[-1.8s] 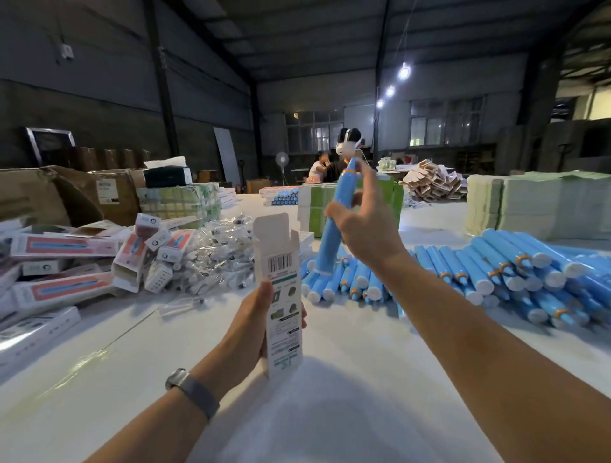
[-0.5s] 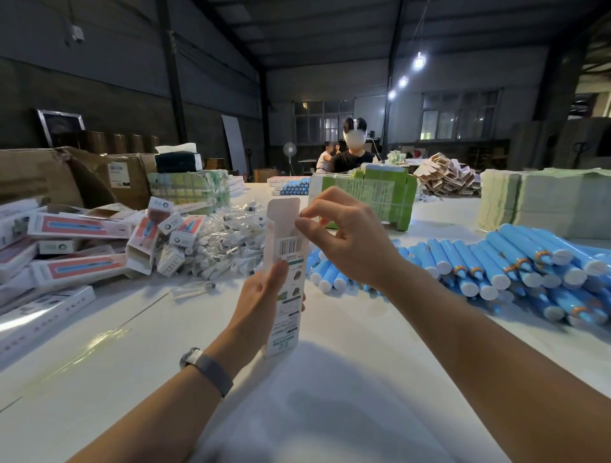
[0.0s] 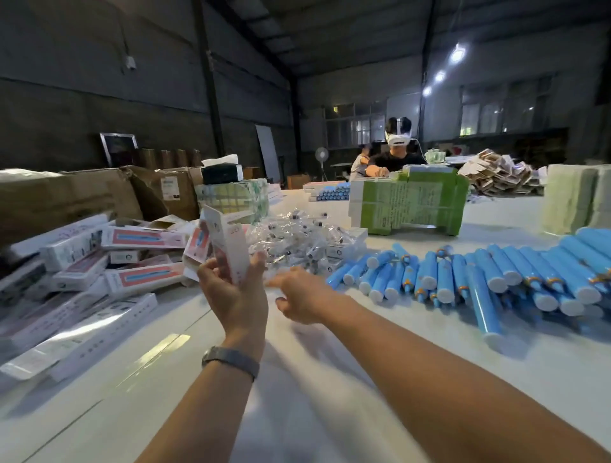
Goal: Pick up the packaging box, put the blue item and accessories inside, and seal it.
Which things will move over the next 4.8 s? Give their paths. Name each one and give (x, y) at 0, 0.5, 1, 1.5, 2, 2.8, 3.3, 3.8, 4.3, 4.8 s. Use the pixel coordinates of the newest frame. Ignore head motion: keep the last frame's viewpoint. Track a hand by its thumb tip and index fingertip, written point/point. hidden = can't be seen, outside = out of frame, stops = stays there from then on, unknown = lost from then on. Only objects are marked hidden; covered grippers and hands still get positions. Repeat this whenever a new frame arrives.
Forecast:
white and pink toothbrush box: (232, 250) (248, 250) (365, 310) (382, 311) (378, 313) (380, 322) stops
brush head in clear wrapper: (302, 280) (360, 251) (435, 213) (392, 223) hidden hidden hidden hidden hidden hidden
left hand: (258, 244)/(222, 255) (275, 244)/(246, 249) (389, 308)/(394, 290) (407, 318)/(407, 297) (398, 319)/(406, 300) (366, 273)/(346, 234) (369, 275)/(361, 254) (367, 274)/(361, 256) (367, 276)/(361, 254) (368, 277)/(363, 251)
right hand: (278, 296)/(266, 285) (260, 274)/(261, 260) (423, 215)/(452, 166) (390, 235)/(383, 199) (383, 250)/(393, 256) (377, 267)/(401, 229) (378, 265)/(396, 239) (380, 266)/(388, 255) (380, 270)/(395, 253) (378, 272)/(379, 257)

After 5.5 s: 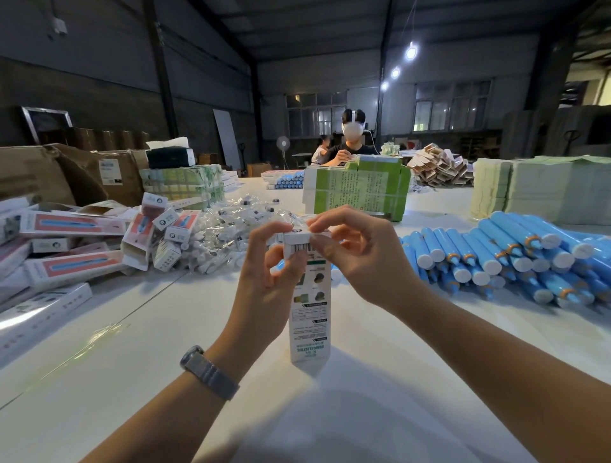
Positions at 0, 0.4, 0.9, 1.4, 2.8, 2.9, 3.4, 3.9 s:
left hand: (304, 250)/(293, 233) (294, 237)/(296, 235) (297, 245)/(297, 224) (299, 245)/(301, 219) (291, 241)/(302, 224) (291, 243)/(299, 228) (291, 244)/(291, 239) (294, 261)/(308, 224)
right hand: (311, 240)/(310, 232) (308, 236)/(304, 230) (315, 230)/(312, 233) (315, 225)/(316, 231) (312, 228)/(314, 235) (310, 230)/(312, 239) (309, 241)/(309, 232) (320, 227)/(319, 223)

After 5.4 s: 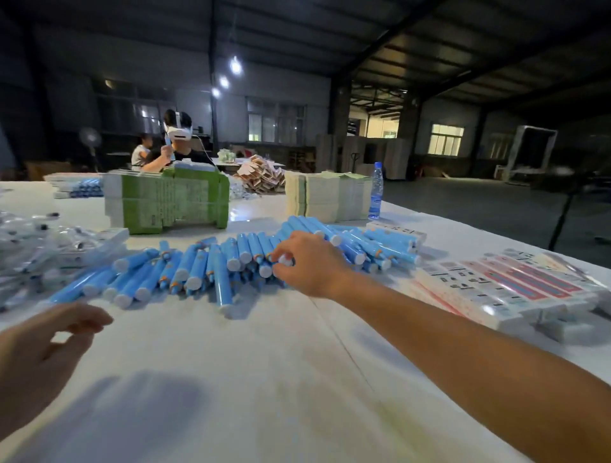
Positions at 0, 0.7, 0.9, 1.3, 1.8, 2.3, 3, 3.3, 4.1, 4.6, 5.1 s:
blue electric toothbrush handle: (222, 282) (222, 282) (222, 282) (222, 282) (222, 282) (222, 282) (224, 286) (201, 257) (95, 184) (61, 196) hidden
left hand: (76, 335)/(100, 324) outside outside outside outside (78, 297)/(59, 260) (78, 309)/(7, 284) (60, 300)/outside (75, 305)/(47, 297) (65, 303)/(35, 297) (39, 292)/outside
right hand: (275, 264)/(270, 261) outside outside outside outside (27, 267)/outside (216, 265)/(216, 250) (215, 263)/(207, 237) (101, 129)/(64, 149) (28, 185)/(52, 192) (9, 239)/(34, 246)

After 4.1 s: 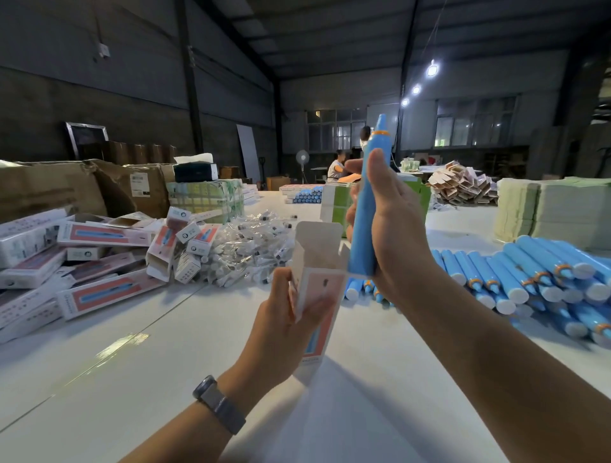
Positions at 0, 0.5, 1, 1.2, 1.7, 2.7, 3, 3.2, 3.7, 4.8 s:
white and pink toothbrush box: (315, 301) (307, 301) (284, 300) (247, 260) (210, 248) (221, 256) (261, 268) (274, 281) (298, 286) (284, 293)
blue electric toothbrush handle: (368, 199) (335, 208) hidden hidden hidden hidden hidden hidden hidden hidden
brush head in clear wrapper: hidden hidden hidden hidden hidden (273, 286) (312, 232) (331, 219) (316, 229) hidden
left hand: (328, 300)/(309, 287) (321, 295)/(300, 284) (304, 282)/(279, 277) (266, 269)/(242, 274) (244, 262)/(218, 262) (250, 259)/(224, 263) (282, 273)/(259, 274) (284, 271)/(269, 270) (310, 290)/(290, 281) (294, 274)/(293, 244)
right hand: (372, 148)/(343, 169) (314, 198)/(322, 204) (295, 239)/(303, 245) (300, 244)/(299, 240) (263, 274)/(264, 258) (268, 275)/(274, 270) (317, 220)/(342, 230) (340, 202)/(365, 199) (307, 237)/(306, 218) (289, 261)/(307, 218)

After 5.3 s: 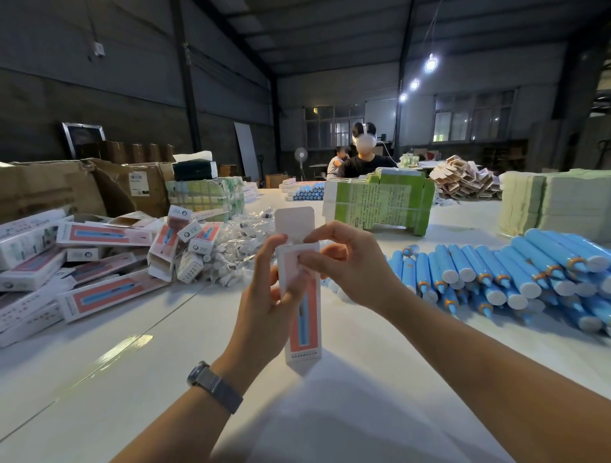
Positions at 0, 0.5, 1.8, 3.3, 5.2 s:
left hand: (301, 273)/(290, 238) (302, 271)/(290, 239) (300, 273)/(293, 246) (288, 259)/(295, 234) unknown
right hand: (299, 255)/(306, 241) (296, 257)/(314, 236) (299, 256)/(301, 248) (305, 240)/(295, 237) unknown

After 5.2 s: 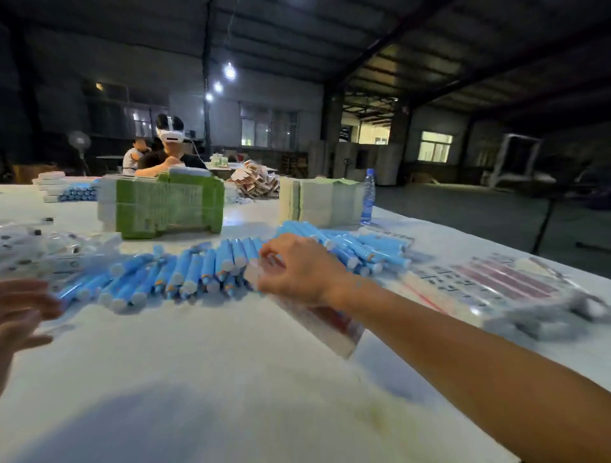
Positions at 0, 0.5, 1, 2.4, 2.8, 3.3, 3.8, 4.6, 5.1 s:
blue electric toothbrush handle: hidden hidden hidden hidden hidden (127, 272) (127, 272) (114, 297) (3, 206)

